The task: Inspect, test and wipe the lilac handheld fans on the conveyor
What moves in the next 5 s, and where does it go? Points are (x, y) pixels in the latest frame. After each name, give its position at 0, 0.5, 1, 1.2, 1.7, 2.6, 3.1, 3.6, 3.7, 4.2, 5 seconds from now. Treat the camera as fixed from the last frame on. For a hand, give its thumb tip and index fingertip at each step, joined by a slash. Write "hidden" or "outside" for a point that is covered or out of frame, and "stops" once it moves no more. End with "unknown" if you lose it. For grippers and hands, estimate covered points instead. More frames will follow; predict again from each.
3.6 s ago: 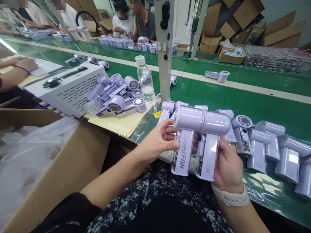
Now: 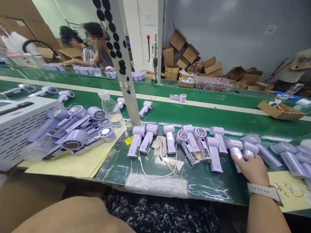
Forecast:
lilac handheld fan: (236, 152) (139, 154) (95, 159) (106, 152) (120, 147) (102, 152) (113, 157) (164, 145) (167, 141) (162, 155) (164, 162)
lilac handheld fan: (250, 151) (158, 141) (110, 145) (118, 141) (132, 136) (118, 142) (128, 147) (126, 146) (129, 148) (137, 153) (136, 156)
white charging cable: (158, 176) (152, 176) (146, 175) (153, 174) (162, 175) (151, 179) (160, 181) (150, 181) (150, 181) hidden hidden
right hand: (236, 154)/(242, 159) (144, 175)/(149, 155) (138, 170)/(138, 174) (143, 170)/(141, 174) (142, 175)/(146, 185) (139, 174)/(138, 187) (145, 169)/(146, 183) (154, 155)/(158, 144) (163, 150)/(165, 143) (164, 162)/(162, 157) (167, 163)/(161, 164)

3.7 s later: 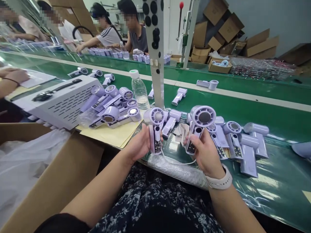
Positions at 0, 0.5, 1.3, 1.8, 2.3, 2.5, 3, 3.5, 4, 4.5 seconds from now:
lilac handheld fan: (198, 127) (195, 140) (195, 149) (199, 146) (199, 147) (199, 149) (201, 150) (200, 153) (203, 154) (211, 153)
lilac handheld fan: (155, 127) (167, 134) (164, 136) (166, 133) (164, 133) (165, 135) (169, 136) (176, 146) (175, 152) (178, 146)
left hand: (150, 126)/(160, 129) (174, 151)/(173, 139) (171, 145)/(170, 136) (172, 144)/(173, 134) (171, 150)/(173, 133) (173, 150)/(171, 136) (177, 152)/(172, 140) (169, 136)/(170, 141) (171, 144)/(184, 153) (180, 161)/(183, 136)
right hand: (190, 136)/(191, 130) (192, 148)/(187, 143) (192, 150)/(185, 150) (197, 150)/(189, 147) (196, 151)/(189, 148) (195, 151)/(189, 147) (197, 154)/(192, 151) (207, 147)/(196, 147) (208, 144)/(197, 152) (218, 147)/(209, 144)

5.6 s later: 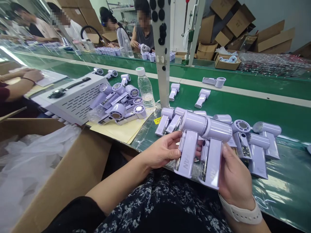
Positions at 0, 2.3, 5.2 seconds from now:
lilac handheld fan: (215, 149) (256, 157) hidden
lilac handheld fan: (190, 141) (180, 147) hidden
left hand: (185, 154)/(195, 135) (188, 161)/(172, 113) unknown
right hand: (219, 141)/(209, 135) (264, 159)/(266, 126) unknown

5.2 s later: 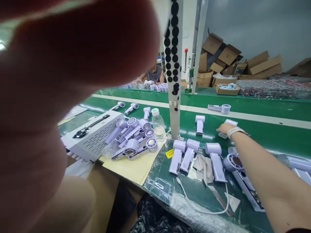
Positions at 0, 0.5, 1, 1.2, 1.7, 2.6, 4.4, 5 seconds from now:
lilac handheld fan: hidden (218, 122) (235, 142) (215, 151) (171, 168) (186, 160) (206, 164) (187, 173)
lilac handheld fan: (200, 124) (206, 123) (230, 169) (201, 180) (159, 180) (176, 176) (211, 215) (238, 196)
white charging cable: (204, 211) (204, 211) (204, 211) (207, 212) (213, 216) (221, 214) hidden hidden

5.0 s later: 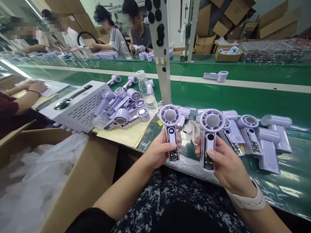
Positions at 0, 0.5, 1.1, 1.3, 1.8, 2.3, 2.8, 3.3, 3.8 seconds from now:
lilac handheld fan: (171, 131) (173, 133) (172, 137) (171, 138) (174, 140) (178, 141) (190, 153) (190, 150) (196, 150)
lilac handheld fan: (210, 136) (209, 137) (212, 141) (211, 144) (209, 143) (216, 144) (223, 160) (222, 158) (227, 155)
left hand: (179, 145)/(178, 129) (182, 151)/(181, 131) (181, 148)/(181, 135) (178, 146)/(178, 136) (182, 149)/(180, 140) (184, 141)/(179, 138) (183, 149)/(184, 138) (186, 145)/(197, 158) (195, 165)/(197, 140)
right hand: (207, 146)/(201, 139) (203, 148)/(199, 138) (208, 152)/(200, 145) (208, 149)/(200, 147) (209, 149)/(199, 144) (222, 143)/(206, 146) (232, 152)/(217, 151) (227, 143)/(212, 159) (233, 145)/(221, 136)

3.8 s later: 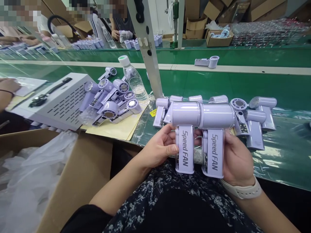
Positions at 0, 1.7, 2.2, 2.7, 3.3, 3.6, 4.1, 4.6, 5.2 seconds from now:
lilac handheld fan: (185, 135) hidden hidden (151, 145) (305, 110) outside outside hidden hidden
lilac handheld fan: (216, 137) hidden hidden (260, 134) outside outside outside hidden hidden
lilac handheld fan: (255, 127) (255, 127) (255, 127) (255, 127) (255, 127) (255, 127) (259, 122) (231, 108) (106, 126)
lilac handheld fan: (265, 111) (265, 111) (265, 111) (265, 111) (265, 111) (265, 111) (267, 107) (239, 63) (109, 109)

